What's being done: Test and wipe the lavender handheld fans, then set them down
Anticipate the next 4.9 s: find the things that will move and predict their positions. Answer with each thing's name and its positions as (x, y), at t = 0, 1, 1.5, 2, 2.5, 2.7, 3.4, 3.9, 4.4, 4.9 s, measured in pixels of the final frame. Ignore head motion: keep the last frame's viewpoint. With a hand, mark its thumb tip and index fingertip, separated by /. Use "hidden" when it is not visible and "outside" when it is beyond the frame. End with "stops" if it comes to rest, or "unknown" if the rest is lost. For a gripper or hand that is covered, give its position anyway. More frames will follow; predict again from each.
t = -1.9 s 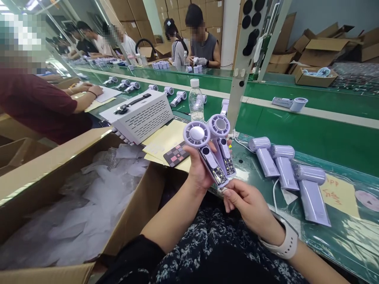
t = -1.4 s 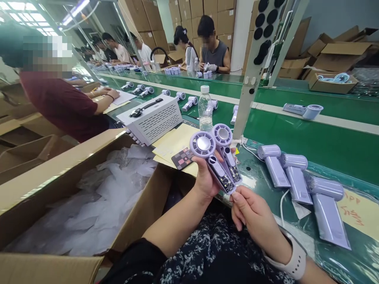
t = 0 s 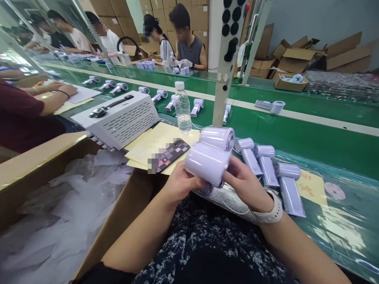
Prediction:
lavender handheld fan: (206, 167) (212, 167) (212, 174) (211, 171) (203, 168) (202, 168) (215, 167) (218, 173) (187, 176) (178, 179)
lavender handheld fan: (218, 142) (246, 166) (248, 175) (249, 174) (242, 169) (240, 168) (259, 168) (251, 175) (206, 172) (192, 175)
white wiping cloth: (204, 152) (204, 152) (204, 152) (204, 152) (204, 152) (204, 152) hidden hidden hidden (206, 142)
left hand: (203, 173)/(204, 159) (224, 187)/(220, 167) (220, 182)/(218, 173) (220, 181)/(217, 172) (205, 184)/(210, 165) (204, 183)/(209, 165) (214, 176)/(218, 167) (220, 180)/(220, 167) (176, 165)/(198, 177) (168, 166)/(189, 183)
right hand: (221, 168)/(217, 152) (243, 180)/(237, 170) (245, 179)/(238, 176) (246, 178)/(240, 177) (240, 174)/(235, 173) (239, 174)/(234, 175) (256, 174)/(248, 171) (259, 169)/(238, 180) (211, 167)/(210, 175) (205, 147)/(203, 150)

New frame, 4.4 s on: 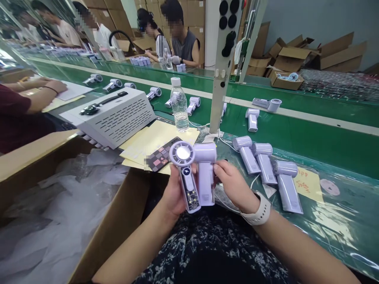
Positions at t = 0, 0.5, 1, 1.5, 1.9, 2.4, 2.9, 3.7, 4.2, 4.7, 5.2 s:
lavender handheld fan: (186, 174) (176, 177) (187, 202) (192, 174) (240, 167) (256, 167) (236, 166) (243, 171) (244, 178) (245, 190) (260, 204)
lavender handheld fan: (205, 170) (191, 173) (206, 200) (204, 164) (268, 172) (284, 175) (266, 173) (274, 175) (281, 183) (290, 194) (302, 209)
white wiping cloth: hidden (206, 139) (206, 169) (224, 144) stops
left hand: (174, 162)/(197, 174) (166, 163)/(188, 181) (187, 167)/(209, 192) (182, 170)/(206, 180) (241, 153)/(248, 156) (277, 181)/(263, 169) (235, 166)/(240, 158) (246, 185)/(243, 162) unknown
right hand: (211, 164)/(210, 172) (204, 144)/(202, 147) (189, 172)/(186, 171) (217, 155)/(216, 144) (279, 180)/(271, 168) (287, 169)/(274, 170) (274, 166)/(260, 159) (264, 179)/(263, 158) unknown

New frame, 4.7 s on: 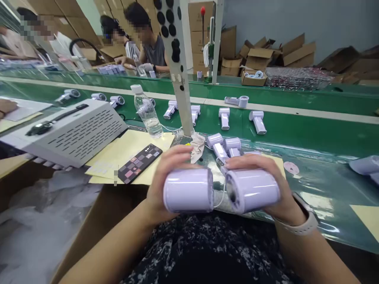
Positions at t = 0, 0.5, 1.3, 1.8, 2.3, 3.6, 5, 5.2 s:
lavender handheld fan: (188, 189) (206, 199) (297, 153) hidden hidden hidden hidden hidden
lavender handheld fan: (239, 184) (244, 196) (305, 174) hidden hidden hidden hidden hidden
white charging cable: (220, 201) (220, 201) (220, 201) (220, 201) (220, 201) (221, 186) (196, 212) (196, 212)
lavender handheld fan: (258, 121) (258, 121) (258, 121) (258, 121) (238, 104) (145, 147) (145, 150) (157, 158)
lavender handheld fan: (224, 118) (224, 118) (224, 118) (224, 118) (230, 112) (139, 157) (130, 161) (132, 172)
left hand: (204, 198)/(189, 161) (205, 202)/(220, 191) (292, 199)/(288, 145) unknown

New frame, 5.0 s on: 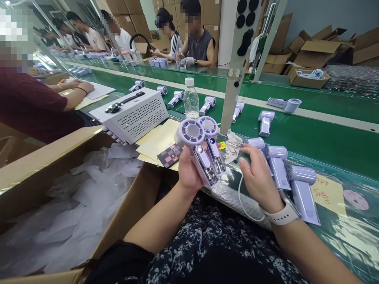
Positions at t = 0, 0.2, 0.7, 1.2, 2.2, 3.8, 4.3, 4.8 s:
white charging cable: (242, 197) (242, 197) (242, 197) (242, 219) (231, 221) (209, 201) (214, 221) (224, 227)
lavender handheld fan: (212, 142) (217, 151) (213, 154) (206, 147) (208, 149) (170, 143) (180, 151) (176, 154)
lavender handheld fan: (198, 150) (201, 161) (194, 161) (189, 156) (188, 161) (154, 151) (165, 158) (153, 167)
lavender handheld fan: (266, 122) (266, 122) (266, 122) (266, 122) (266, 122) hidden (239, 139) (232, 156)
lavender handheld fan: (237, 111) (237, 111) (237, 111) (237, 111) (237, 111) hidden (225, 147) (207, 150)
left hand: (186, 142)/(208, 149) (187, 156)/(210, 164) (180, 152)/(205, 165) (170, 146)/(199, 157) (167, 154)/(203, 162) (146, 154)/(177, 162) (170, 152)/(189, 161) (147, 162)/(186, 164)
right hand: (239, 159)/(235, 156) (230, 156)/(227, 150) (224, 166)/(217, 166) (219, 176)/(223, 176) (217, 181)/(230, 186) unknown

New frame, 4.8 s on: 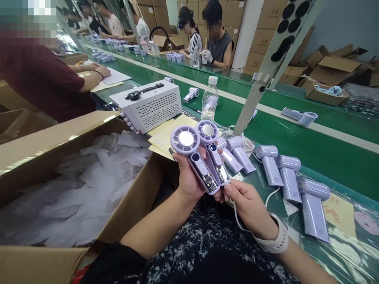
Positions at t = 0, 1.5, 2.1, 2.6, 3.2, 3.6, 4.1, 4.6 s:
white charging cable: (243, 227) hidden (268, 220) stops
lavender handheld fan: (213, 148) (281, 175) (272, 178) (276, 177) (278, 178) (277, 179) (278, 179) (282, 179)
lavender handheld fan: (194, 157) (241, 160) (243, 163) (239, 163) (240, 167) (243, 170) (243, 169) (238, 163)
left hand: (176, 152)/(208, 160) (243, 185)/(243, 162) (248, 186)/(246, 166) (248, 183)/(246, 165) (250, 186)/(246, 169) (254, 189)/(247, 176) (254, 189)/(249, 174) (249, 176)/(243, 170)
right hand: (225, 183)/(227, 201) (272, 183)/(266, 178) (280, 174)/(260, 184) (281, 183)/(264, 180) (277, 188)/(263, 183) (274, 192)/(266, 181) (272, 193)/(264, 181) (279, 186)/(267, 181)

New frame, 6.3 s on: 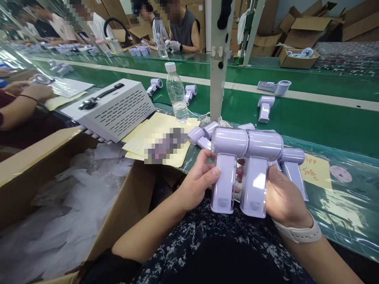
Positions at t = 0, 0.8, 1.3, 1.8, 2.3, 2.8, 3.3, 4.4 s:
white wiping cloth: (227, 127) (227, 127) (227, 127) (227, 127) (227, 127) (227, 127) (227, 127) (224, 183)
lavender handheld fan: (259, 167) (266, 166) (264, 165) (260, 166) (272, 199) (245, 212) (226, 221) hidden
lavender handheld fan: (227, 164) (225, 159) (233, 162) (232, 162) (226, 194) (199, 181) (213, 172) hidden
left hand: (223, 168)/(219, 160) (226, 162)/(230, 157) (233, 171)/(228, 158) (231, 171)/(226, 159) (230, 181)/(231, 176) (205, 161)/(192, 125) (218, 210)/(227, 202) unknown
right hand: (265, 161)/(245, 159) (277, 160)/(262, 163) (266, 159)/(260, 142) (264, 159)/(254, 150) (253, 207)/(281, 167) unknown

